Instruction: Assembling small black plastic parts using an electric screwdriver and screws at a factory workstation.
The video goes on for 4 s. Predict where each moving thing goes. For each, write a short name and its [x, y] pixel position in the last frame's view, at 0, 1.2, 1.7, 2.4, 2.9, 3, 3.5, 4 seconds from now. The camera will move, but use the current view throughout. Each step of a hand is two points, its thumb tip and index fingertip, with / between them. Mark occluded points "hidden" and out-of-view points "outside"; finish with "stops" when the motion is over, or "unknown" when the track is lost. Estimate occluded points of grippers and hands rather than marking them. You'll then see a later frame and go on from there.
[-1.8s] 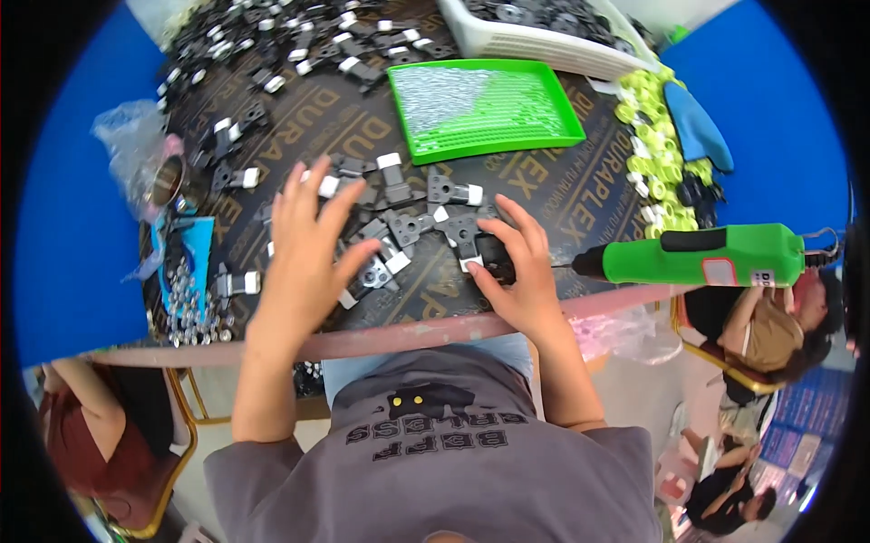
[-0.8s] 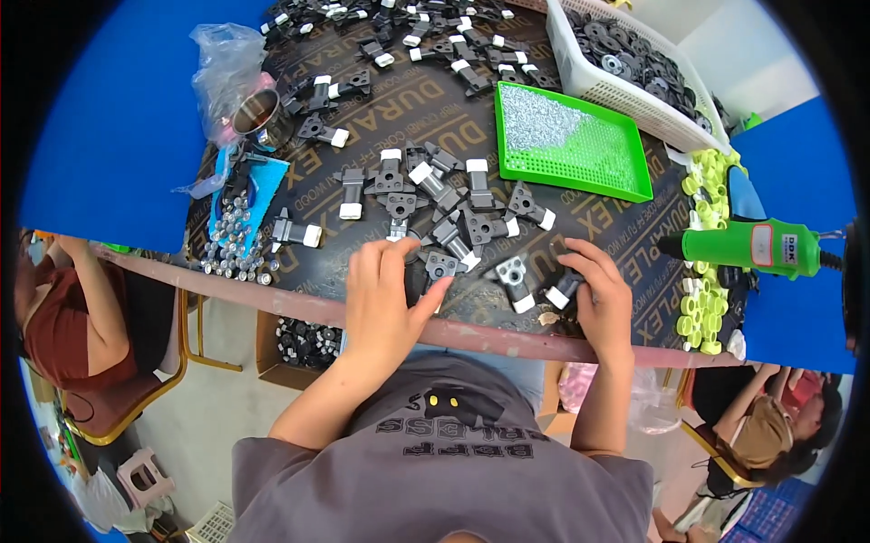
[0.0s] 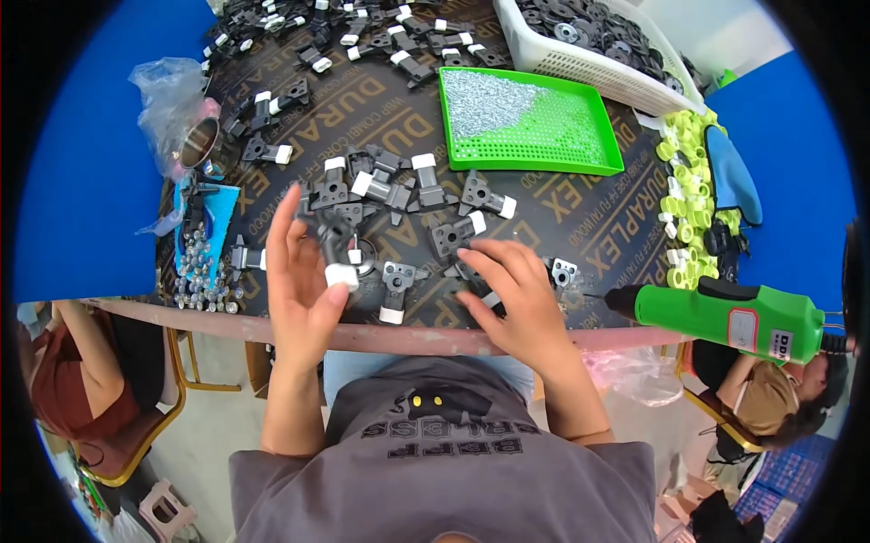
black plastic bracket with white tip: [457, 233] [442, 219] [429, 262] stops
black plastic bracket with white tip: [476, 282] hidden hidden [493, 284] stops
left hand: [352, 284]/[296, 194] [347, 240]/[334, 220] [239, 223]/[233, 205] [313, 265]/[312, 236] [307, 282]/[307, 256] [311, 275]/[310, 249] [375, 219]/[383, 178] [374, 198]/[376, 179]
right hand: [470, 296]/[470, 257] [446, 240]/[446, 213] [426, 254]/[452, 240] [712, 317]/[712, 312] [761, 266]/[764, 265] [784, 293]/[788, 288] [487, 226]/[495, 202] [587, 250]/[614, 226]

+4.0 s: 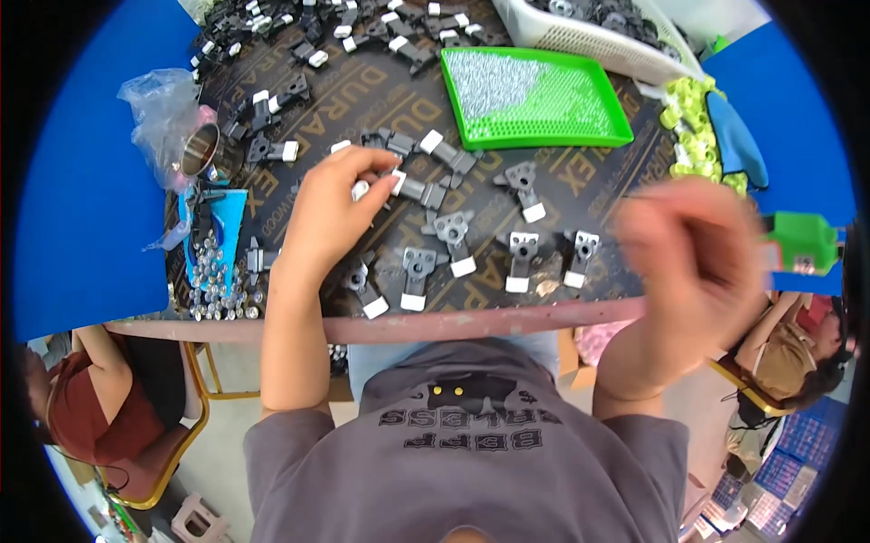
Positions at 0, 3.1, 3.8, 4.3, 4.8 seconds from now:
left hand: [386, 186]/[385, 167] [358, 225]/[358, 194] [394, 257]/[378, 240] [375, 168]/[369, 129] [364, 138]/[365, 122]
right hand: [616, 214]/[639, 189] [547, 375]/[550, 366] [438, 150]/[418, 124] [506, 211]/[511, 194] [516, 201]/[519, 177]

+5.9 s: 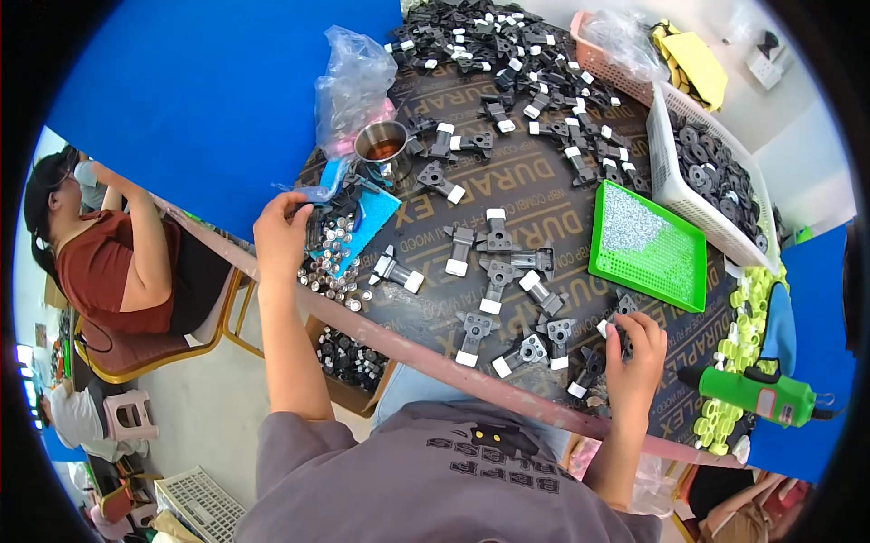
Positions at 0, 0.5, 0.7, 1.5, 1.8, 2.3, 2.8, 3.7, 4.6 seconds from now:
black plastic bracket with white tip: [496, 233] [496, 233] [496, 233] [496, 233] [496, 233] [496, 233] [551, 249] stops
black plastic bracket with white tip: [541, 293] [541, 293] [541, 293] [541, 293] [541, 293] [541, 293] [541, 293] [546, 288] [567, 294]
plain black plastic part: [533, 259] [533, 259] [533, 259] [534, 270] [543, 248] [285, 218] hidden hidden hidden
left hand: [307, 202]/[301, 194] [332, 194]/[342, 177] [458, 260]/[460, 233] [523, 282]/[523, 259] [528, 271]/[517, 230] [277, 215]/[269, 210] [484, 296]/[481, 261] [536, 305]/[534, 279] [511, 372]/[522, 332]
right hand: [612, 331]/[621, 320] [608, 323]/[618, 310] [560, 287]/[562, 265] [547, 267]/[548, 253] [562, 242]/[562, 230] [515, 254]/[493, 226] [523, 235]/[548, 225] [609, 315]/[627, 299] [620, 391]/[642, 368]

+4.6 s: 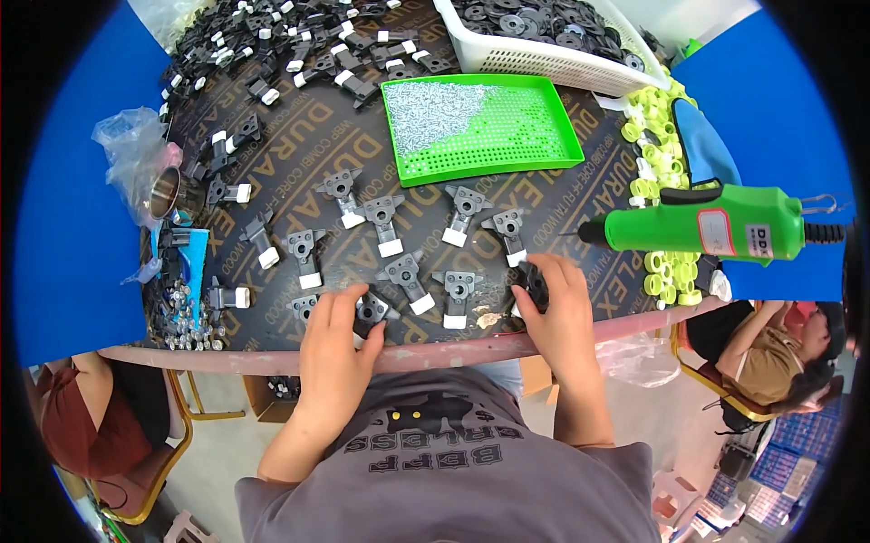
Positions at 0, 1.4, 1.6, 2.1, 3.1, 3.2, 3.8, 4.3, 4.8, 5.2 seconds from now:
black plastic bracket with white tip: [228, 296] [228, 296] [228, 296] [232, 291] [247, 299] stops
black plastic bracket with white tip: [304, 257] [304, 257] [310, 247] [315, 241] stops
black plastic bracket with white tip: [527, 289] [552, 286] stops
handful of small round metal inserts: hidden hidden hidden hidden hidden hidden [175, 315] [301, 277] [412, 296] [438, 291]
left hand: [381, 330]/[362, 288] [265, 257]/[256, 237] [301, 262]/[291, 228] [265, 287]/[238, 266] [193, 303]/[173, 304] [203, 293]/[182, 291] [174, 302]/[171, 301] [286, 278]/[288, 268] [404, 300]/[407, 290] [431, 297]/[435, 286]
right hand: [524, 291]/[535, 256] [572, 290]/[577, 281] [567, 305]/[568, 304] [482, 309]/[473, 305] [467, 306]/[456, 299] [469, 303]/[459, 297] [471, 297]/[460, 289] [340, 321]/[334, 296] [426, 316]/[435, 305] [462, 319]/[457, 301]

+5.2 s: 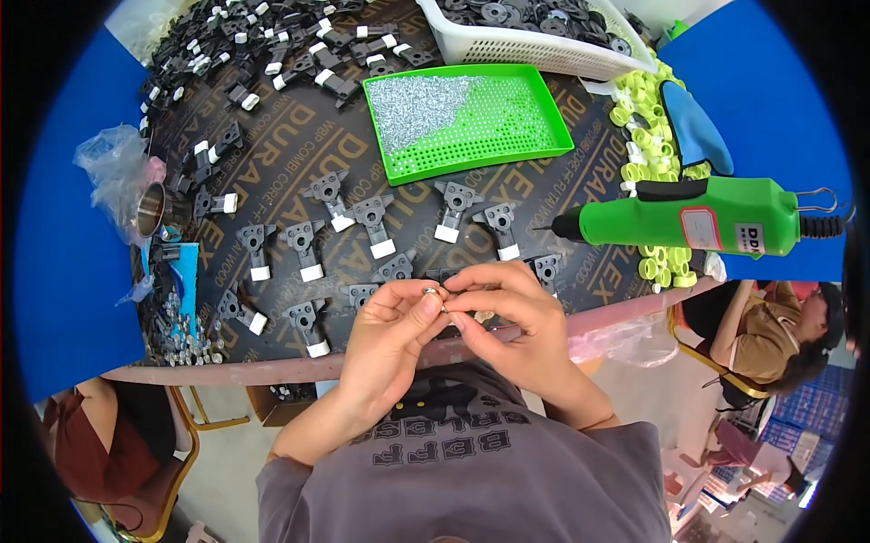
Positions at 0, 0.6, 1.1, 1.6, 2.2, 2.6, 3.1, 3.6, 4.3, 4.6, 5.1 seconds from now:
handful of small round metal inserts: [431, 293] [417, 278] [418, 288] [417, 269] [442, 289] [431, 298] [418, 309] [458, 324] [493, 335] [497, 332] [508, 345]
small round metal insert: hidden hidden hidden hidden hidden [481, 280] [453, 284] stops
left hand: [424, 300]/[428, 288] [408, 284]/[412, 273] [405, 288]/[410, 278] [408, 273]/[419, 267] [425, 287]/[438, 284] [397, 288]/[407, 268] [408, 312]/[404, 289] [449, 323]/[447, 300] [481, 333]/[485, 320] [486, 332]/[489, 318] [495, 345]/[500, 333]
right hand: [457, 320]/[450, 302] [474, 213]/[480, 207] [464, 232]/[475, 220] [503, 235]/[510, 228] [503, 235]/[515, 226] [481, 290]/[485, 282] [462, 292]/[473, 281] [463, 336]/[466, 310] [492, 347]/[502, 324] [497, 343]/[507, 320] [544, 286]/[557, 266]

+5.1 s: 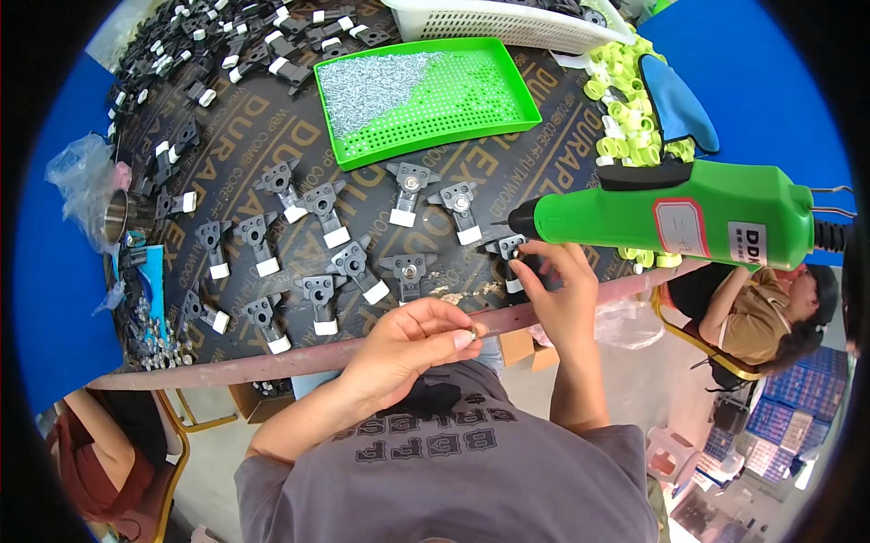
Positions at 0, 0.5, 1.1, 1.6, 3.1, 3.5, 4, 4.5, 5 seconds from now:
handful of small round metal inserts: [474, 333] [418, 334] [328, 350] [315, 336] hidden [274, 312] [300, 329] [301, 328] [289, 324]
left hand: [460, 333]/[466, 320] [404, 335]/[414, 325] [317, 351]/[320, 336] [297, 339]/[293, 322] [198, 309]/[199, 293] [251, 305]/[265, 291] [295, 332]/[301, 311] [295, 332]/[303, 309] [283, 329]/[294, 304]
right hand: [516, 268]/[529, 246] [424, 338]/[421, 322] [344, 194]/[340, 183] [330, 327]/[332, 317] [348, 270]/[344, 253] [277, 335]/[259, 304] [306, 341]/[285, 315] [302, 343]/[281, 315] [291, 335]/[276, 309]

